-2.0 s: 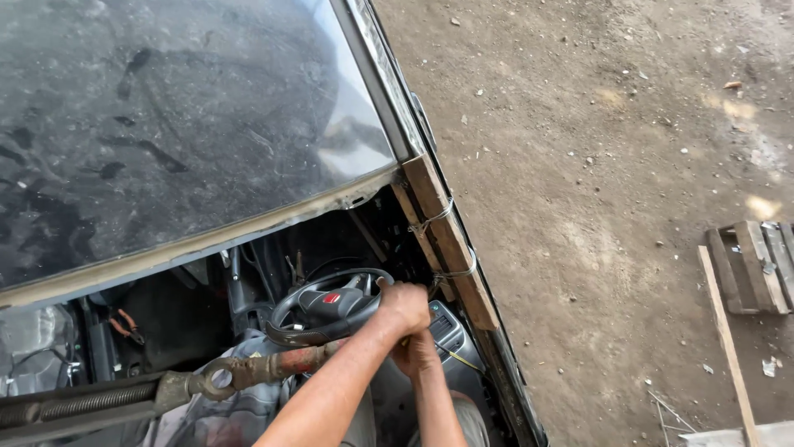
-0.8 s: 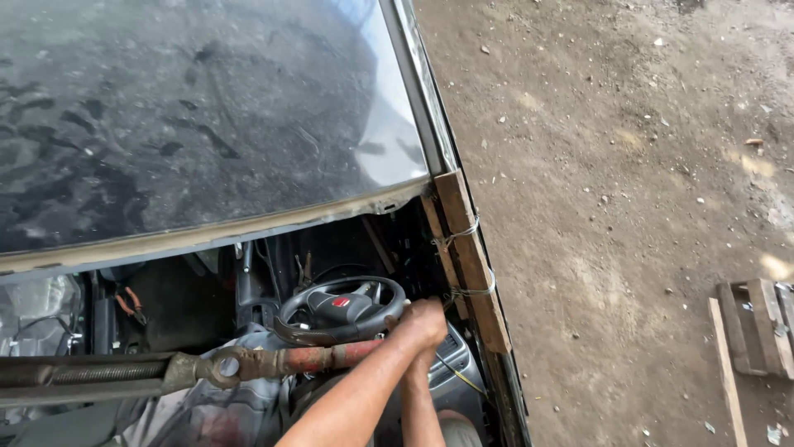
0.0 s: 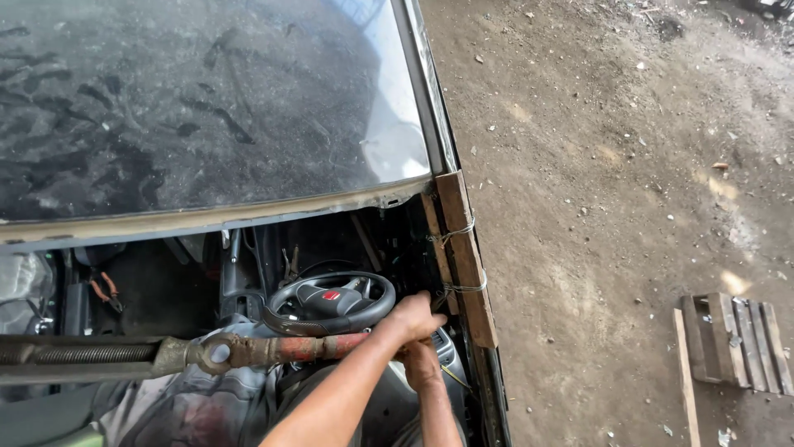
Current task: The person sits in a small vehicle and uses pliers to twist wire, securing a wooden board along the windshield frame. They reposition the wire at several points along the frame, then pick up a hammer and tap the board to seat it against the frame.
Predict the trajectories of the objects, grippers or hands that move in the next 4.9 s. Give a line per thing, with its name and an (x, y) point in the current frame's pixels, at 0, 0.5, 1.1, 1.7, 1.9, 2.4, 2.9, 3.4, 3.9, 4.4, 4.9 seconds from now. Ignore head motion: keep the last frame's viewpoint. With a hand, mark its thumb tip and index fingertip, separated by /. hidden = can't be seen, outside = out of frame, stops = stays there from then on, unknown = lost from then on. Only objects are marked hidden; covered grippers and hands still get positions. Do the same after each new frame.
yellow-handled long-nose pliers: hidden (411, 319) (414, 320) (412, 320) (412, 320) (409, 313) (415, 317) (409, 371) (457, 305) (458, 270) (437, 275)
left hand: (438, 318)/(426, 304) (446, 253)/(432, 242) (431, 250)/(434, 241) (426, 277)/(410, 267) (403, 329)/(395, 322) (402, 324)/(393, 322) (408, 325)/(398, 305) (404, 369)/(398, 362) (442, 293)/(446, 298) (445, 271)/(454, 278) (450, 278)/(438, 274)
right hand: (406, 327)/(398, 323) (411, 323)/(408, 322) (404, 327)/(404, 324) (408, 323)/(400, 324) (399, 332)/(400, 327) (400, 334)/(394, 325) (395, 332)/(386, 330) (402, 392)/(397, 381) (455, 328)/(447, 326) (451, 283)/(455, 294) (430, 283)/(424, 290)

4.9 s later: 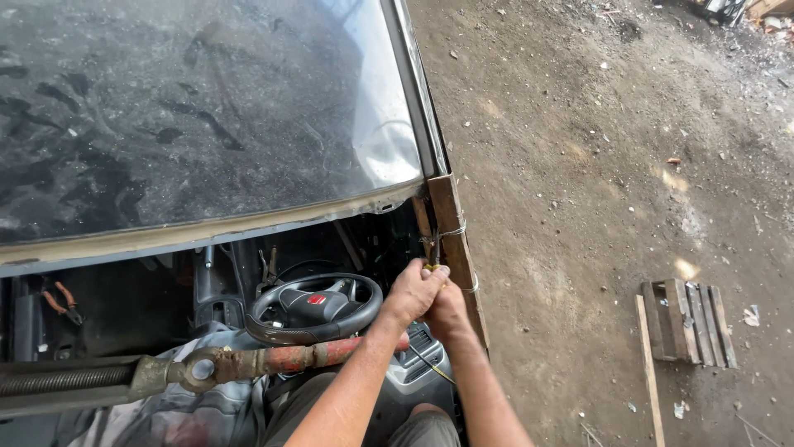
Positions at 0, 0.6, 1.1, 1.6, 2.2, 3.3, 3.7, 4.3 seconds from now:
yellow-handled long-nose pliers: (431, 264) (456, 306) (483, 288) (443, 282) (439, 262) (414, 377) (439, 396) (468, 375)
small metal nail: hidden hidden hidden hidden (371, 294) (418, 254) (437, 239) (437, 220)
left hand: (444, 267)/(431, 264) (439, 243)/(429, 244) (406, 270)/(401, 279) (429, 272)/(425, 274) (375, 302)/(374, 306) (392, 344)/(389, 350) (428, 240)/(426, 243) (432, 222)/(428, 218)
right hand: (423, 273)/(418, 280) (439, 316)/(436, 317) (453, 302)/(455, 293) (438, 309)/(424, 293) (428, 265)/(423, 276) (406, 407)/(401, 384) (429, 417)/(428, 417) (460, 394)/(471, 392)

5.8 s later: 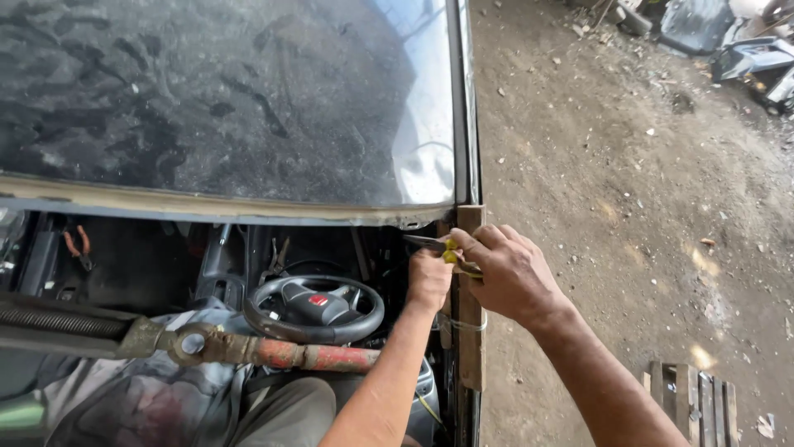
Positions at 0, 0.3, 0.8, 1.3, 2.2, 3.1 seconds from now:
yellow-handled long-nose pliers: (450, 252) (453, 256) (472, 276) (499, 347) (317, 66) (242, 109)
ball-peen hammer with yellow handle: hidden hidden hidden outside outside (545, 387)
left hand: (458, 248)/(461, 241) (457, 247)/(461, 237) (467, 247)/(464, 239) (447, 258)/(450, 264) outside (348, 403)/(356, 406)
right hand: (469, 265)/(452, 231) (474, 280)/(458, 233) (484, 311)/(486, 261) (482, 366)/(503, 331) (308, 82)/(344, 48) (488, 379)/(483, 359)

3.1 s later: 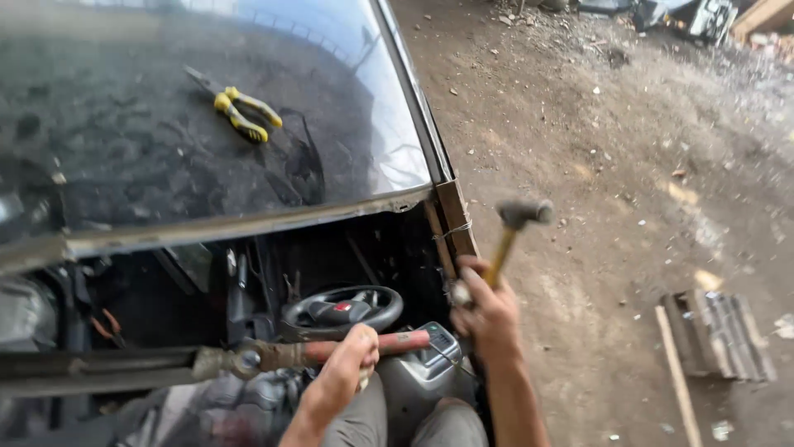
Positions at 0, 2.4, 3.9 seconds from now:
ball-peen hammer with yellow handle: (501, 252) (490, 353) (393, 235)
left hand: (366, 338)/(374, 342) (429, 218)/(429, 216) (428, 220)/(426, 217)
right hand: (468, 278)/(463, 269) (501, 387)/(503, 372) (438, 257)/(416, 230)

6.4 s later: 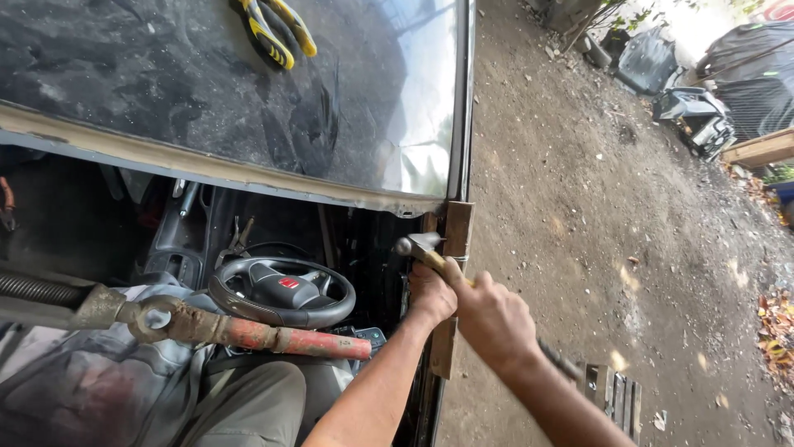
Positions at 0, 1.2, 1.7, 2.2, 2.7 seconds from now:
ball-peen hammer with yellow handle: (438, 263) (412, 273) (437, 389) outside outside
left hand: (448, 273)/(426, 271) (460, 272)/(431, 266) (419, 322)/(406, 306) (298, 341)/(292, 322) unknown
right hand: (474, 296)/(449, 253) (446, 317)/(433, 273) (441, 419)/(447, 403) unknown

